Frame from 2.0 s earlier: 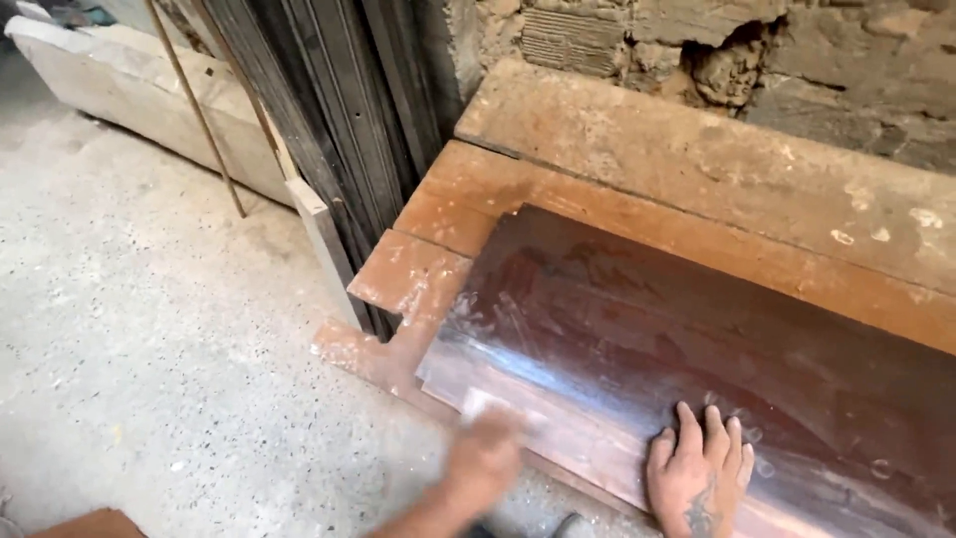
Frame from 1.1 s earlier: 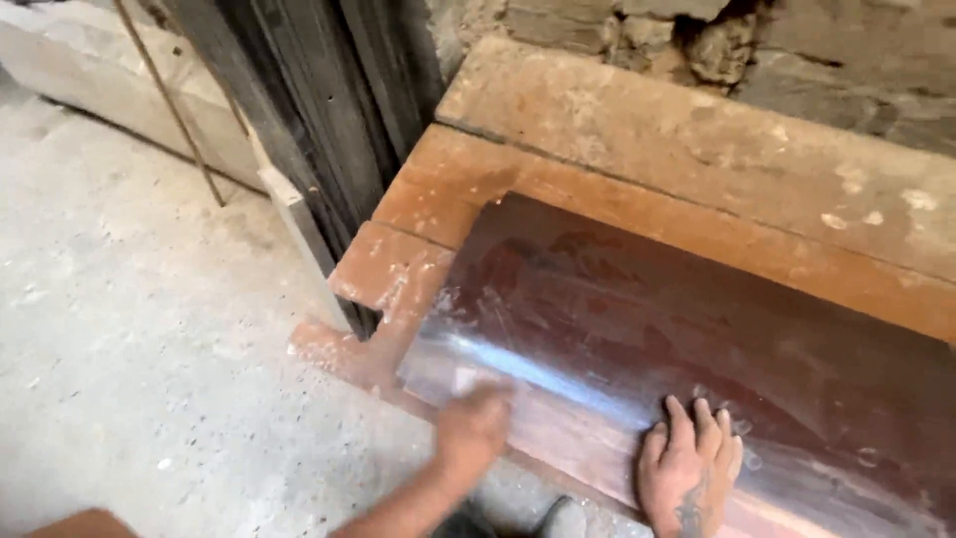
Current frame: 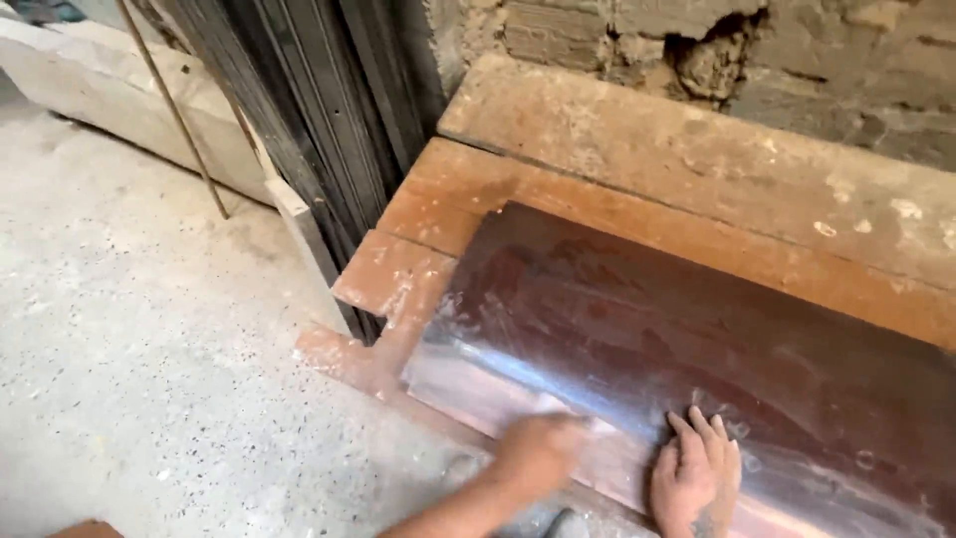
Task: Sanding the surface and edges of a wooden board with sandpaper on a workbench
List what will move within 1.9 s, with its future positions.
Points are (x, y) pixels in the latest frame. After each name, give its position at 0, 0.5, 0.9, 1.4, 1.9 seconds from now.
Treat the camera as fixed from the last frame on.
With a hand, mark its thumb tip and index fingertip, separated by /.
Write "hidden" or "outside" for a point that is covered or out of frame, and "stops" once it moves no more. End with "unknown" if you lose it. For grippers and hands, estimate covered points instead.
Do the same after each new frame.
folded red and white sandpaper: (568, 414) (516, 397) (553, 438) hidden hidden
left hand: (566, 425)/(575, 423) (525, 414)/(547, 395) (559, 448)/(567, 438) (524, 446)/(541, 429) (473, 422)/(485, 399)

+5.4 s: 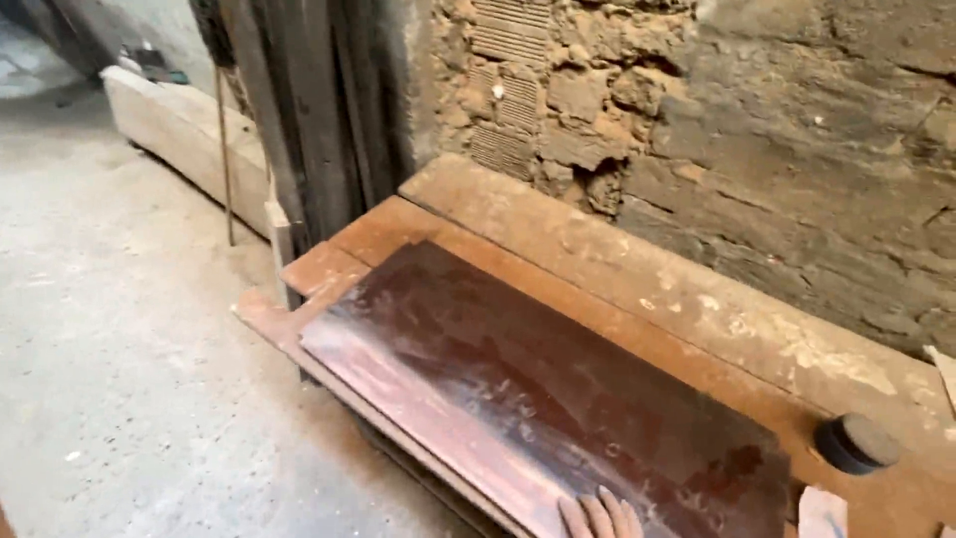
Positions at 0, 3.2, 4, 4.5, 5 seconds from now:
dark varnished wooden board: (545, 403) hidden hidden (512, 422) (590, 332)

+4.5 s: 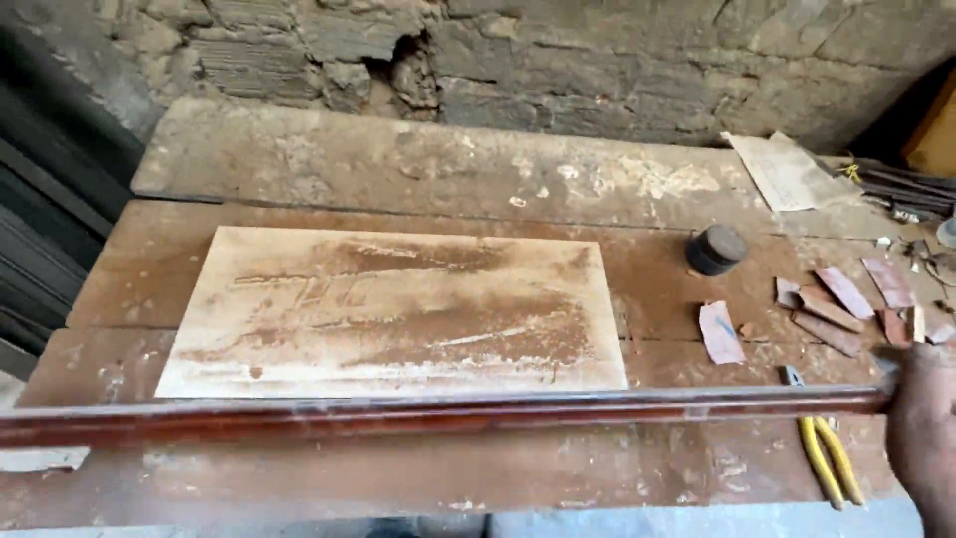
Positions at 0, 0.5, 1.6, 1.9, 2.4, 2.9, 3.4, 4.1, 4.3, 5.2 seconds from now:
dark varnished wooden board: (448, 414) (549, 393) (524, 392) (520, 390) (523, 383) (559, 375) (560, 381) (566, 382) (578, 384) (577, 380)
folded red and white sandpaper: hidden (225, 253) (871, 387) (789, 376) (727, 376) (715, 392) (862, 383) (749, 392) outside (935, 395)
right hand: (924, 355)/(881, 344) (377, 362)/(409, 335) (810, 426)/(816, 389) (731, 401)/(734, 380) (659, 381)/(668, 389) (672, 419)/(666, 383) (777, 403)/(780, 397) (687, 389)/(710, 397) (898, 394)/(911, 375) (814, 400)/(823, 384)

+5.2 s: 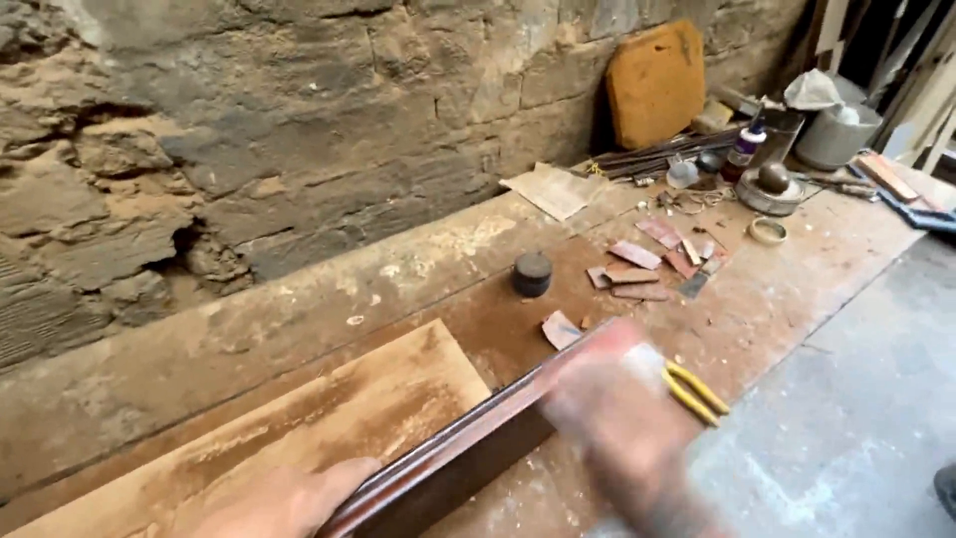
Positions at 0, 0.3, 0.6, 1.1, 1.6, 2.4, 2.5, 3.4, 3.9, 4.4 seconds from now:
dark varnished wooden board: (426, 478) (439, 477) (435, 485) (425, 495) (419, 493) (426, 491) (425, 488) (423, 492) stops
folded red and white sandpaper: (605, 356) (661, 323) (651, 340) (640, 361) (595, 378) (660, 332) (667, 349) (625, 400) (629, 389) (576, 425)
left hand: outside/(388, 468) outside/(387, 465) outside/(387, 482) outside/(389, 520) outside/(396, 510) outside/(402, 496) outside/(404, 496) outside/(403, 505) outside/(414, 513) outside/(412, 507)
right hand: (546, 404)/(544, 389) (610, 360)/(609, 346) (598, 385)/(593, 364) (578, 412)/(559, 389) (578, 416)/(553, 402) (614, 369)/(601, 358) (602, 390)/(586, 377) (600, 396)/(614, 378) (614, 393)/(615, 365) (565, 451)/(559, 410)

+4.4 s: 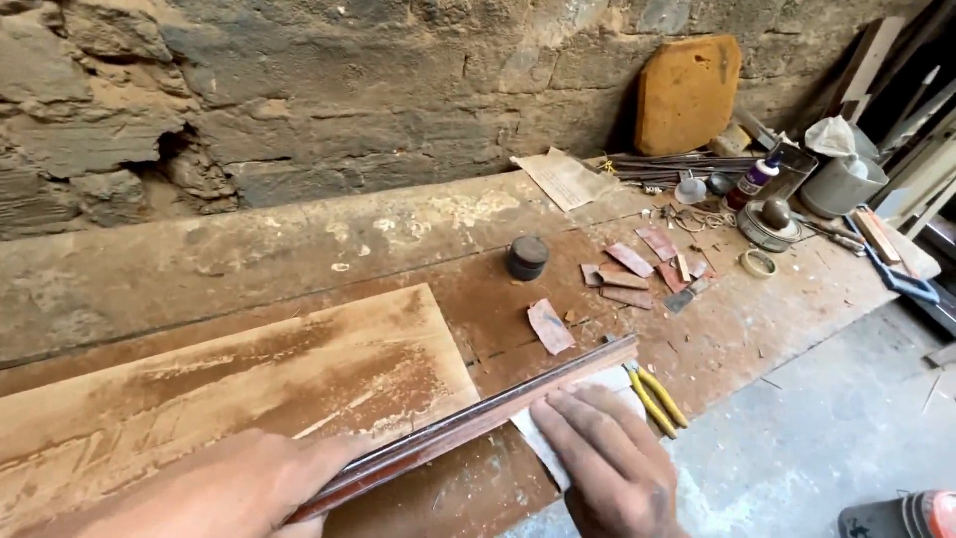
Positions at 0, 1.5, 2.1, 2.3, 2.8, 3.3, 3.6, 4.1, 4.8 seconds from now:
dark varnished wooden board: (396, 460) (417, 452) (428, 459) (422, 464) (424, 461) (418, 463) (409, 471) (410, 478) (406, 460)
folded red and white sandpaper: (568, 418) (576, 416) (597, 418) (661, 389) (599, 426) (620, 421) (642, 395) (551, 448) (651, 378)
left hand: (319, 520)/(382, 467) (358, 537)/(368, 449) outside/(387, 451) outside/(367, 463) outside/(374, 451) outside/(399, 468) outside/(383, 479) outside/(383, 493) (339, 533)/(384, 455)
right hand: (552, 442)/(553, 400) (558, 435)/(564, 404) (571, 453)/(560, 412) (635, 397)/(627, 375) (585, 430)/(581, 409) (608, 436)/(614, 400) (619, 403)/(622, 378) (527, 436)/(550, 407) (601, 376)/(619, 356)

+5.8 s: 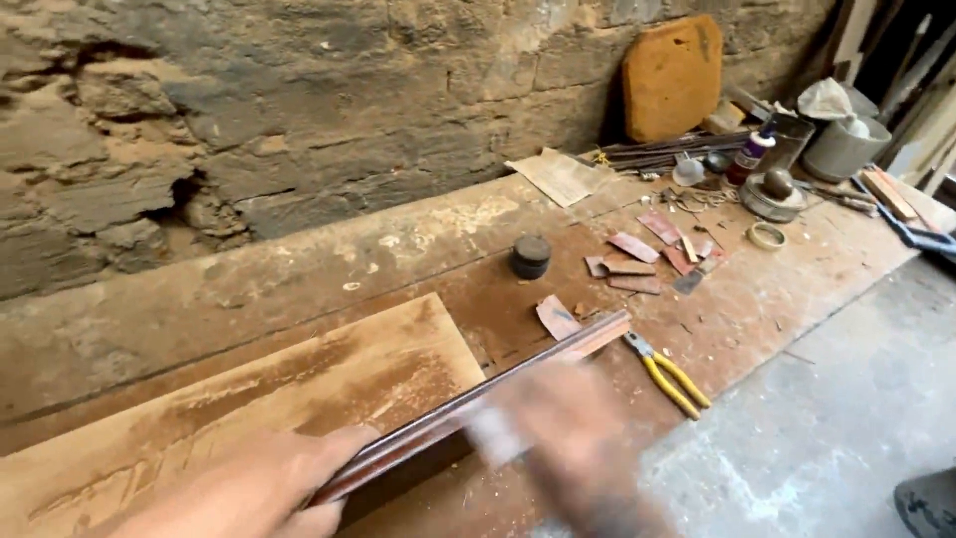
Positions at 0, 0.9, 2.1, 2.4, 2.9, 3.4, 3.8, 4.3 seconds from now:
dark varnished wooden board: (396, 460) (386, 451) (374, 470) (375, 473) (390, 464) stops
folded red and white sandpaper: (500, 427) (451, 427) (569, 363) (410, 478) (557, 403) (555, 396) (610, 368) (525, 431)
left hand: (340, 507)/(373, 484) (334, 494)/(362, 467) (323, 502)/(352, 488) (325, 514)/(385, 469) (346, 513)/(372, 470) (334, 511)/(364, 479) (339, 509)/(358, 485) (347, 515)/(364, 480)
right hand: (506, 411)/(502, 389) (425, 416)/(443, 402) (544, 360)/(547, 340) (432, 465)/(429, 426) (547, 394)/(558, 361) (531, 399)/(534, 365) (590, 368)/(596, 343) (518, 422)/(524, 391)

